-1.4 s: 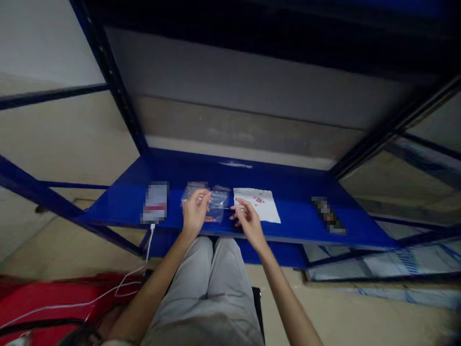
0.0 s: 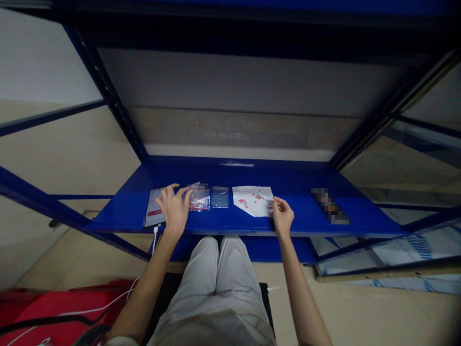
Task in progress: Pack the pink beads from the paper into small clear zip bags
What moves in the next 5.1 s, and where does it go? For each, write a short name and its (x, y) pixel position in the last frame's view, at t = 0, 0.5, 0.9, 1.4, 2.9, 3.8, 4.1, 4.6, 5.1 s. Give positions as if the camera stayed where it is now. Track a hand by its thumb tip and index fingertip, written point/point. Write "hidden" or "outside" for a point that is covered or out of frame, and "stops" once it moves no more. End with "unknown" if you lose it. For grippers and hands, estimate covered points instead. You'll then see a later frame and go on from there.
small clear zip bag: hidden (221, 196) (228, 191) (241, 221) (238, 227) (227, 227) (226, 223) (236, 214) (243, 213)
left hand: (191, 192)/(188, 189) (224, 196)/(218, 191) (226, 194)/(224, 187) (232, 222)/(238, 213) (235, 219)/(232, 229) (227, 218)/(226, 218) (228, 216)/(222, 221) (240, 218)/(232, 219) (246, 217)/(244, 214)
right hand: (274, 202)/(273, 198) (274, 202)/(271, 198) (275, 199)/(273, 196) (247, 219)/(244, 207) (242, 221)/(252, 221) (260, 205)/(259, 201) (257, 203)/(257, 202) (243, 214)/(242, 213) (246, 211)/(245, 211)

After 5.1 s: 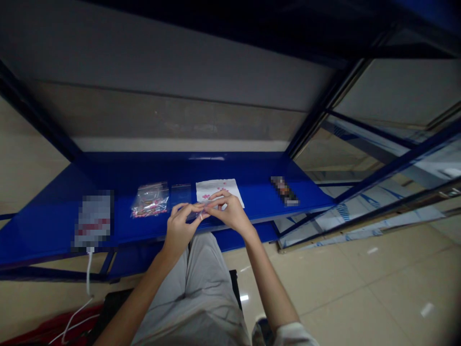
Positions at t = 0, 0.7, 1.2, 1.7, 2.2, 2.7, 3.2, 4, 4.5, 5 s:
small clear zip bag: (202, 211) (185, 212) (187, 207) (183, 203) (198, 207) (188, 209) (179, 213) stops
left hand: (206, 214)/(203, 212) (183, 196)/(175, 205) (182, 192)/(180, 197) (187, 200)/(181, 204) (199, 209)/(199, 207) (185, 197)/(185, 197) (178, 196)/(177, 200) (182, 199)/(181, 201) stops
right hand: (205, 208)/(204, 208) (255, 193)/(255, 190) (213, 201)/(213, 201) (211, 202)/(212, 202) (203, 204)/(201, 204) (247, 193)/(250, 185) (272, 196)/(289, 192) (301, 184)/(290, 185) (286, 185)/(277, 181) (283, 187)/(276, 183)

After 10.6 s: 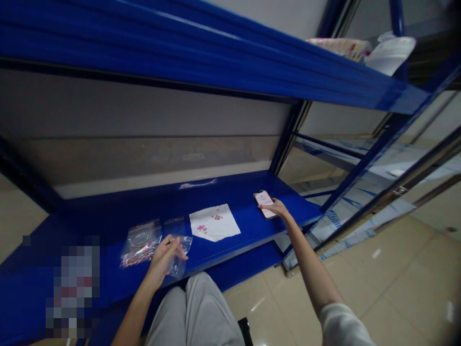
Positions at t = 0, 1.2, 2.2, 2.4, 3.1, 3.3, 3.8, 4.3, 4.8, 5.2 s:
small clear zip bag: (179, 256) (179, 256) (173, 255) (173, 254) (172, 254) stops
left hand: (181, 239)/(177, 241) (178, 239)/(173, 246) (171, 239)/(169, 241) (171, 239)/(169, 241) (170, 239)/(168, 241) (169, 239)/(167, 241) stops

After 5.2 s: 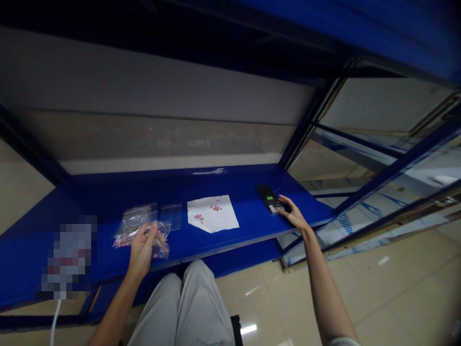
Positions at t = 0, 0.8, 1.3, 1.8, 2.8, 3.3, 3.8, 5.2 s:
left hand: (160, 225)/(158, 228) (159, 222)/(163, 235) (162, 223)/(165, 238) (159, 224)/(164, 240) (161, 224)/(166, 227) (165, 236)/(166, 237) (158, 234)/(169, 227) (147, 226)/(155, 218)
right hand: (278, 208)/(279, 195) (277, 208)/(280, 196) (277, 201)/(278, 196) (266, 201)/(274, 195) (285, 197)/(283, 194) (224, 210)/(223, 208) (221, 210)/(223, 210) (201, 224)/(202, 221)

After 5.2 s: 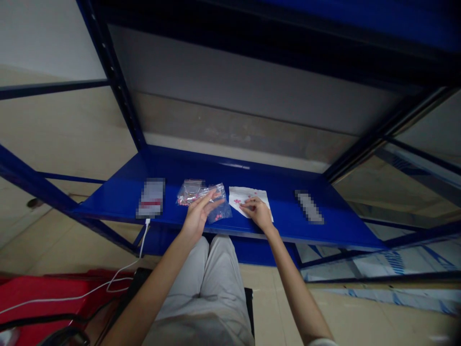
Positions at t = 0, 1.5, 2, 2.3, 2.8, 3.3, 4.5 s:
small clear zip bag: (218, 203) (211, 213) (212, 206) (216, 212) (214, 210) (217, 206) (217, 206)
left hand: (213, 194)/(216, 189) (212, 200)/(212, 201) (213, 200)/(212, 200) (218, 201)/(215, 204) (218, 199)/(212, 203) (218, 195)/(217, 201) (219, 195)/(217, 200)
right hand: (241, 207)/(241, 206) (294, 204)/(305, 193) (295, 198)/(306, 191) (265, 204)/(266, 197) (264, 211)/(261, 210) (301, 212)/(323, 208) (314, 209)/(304, 205)

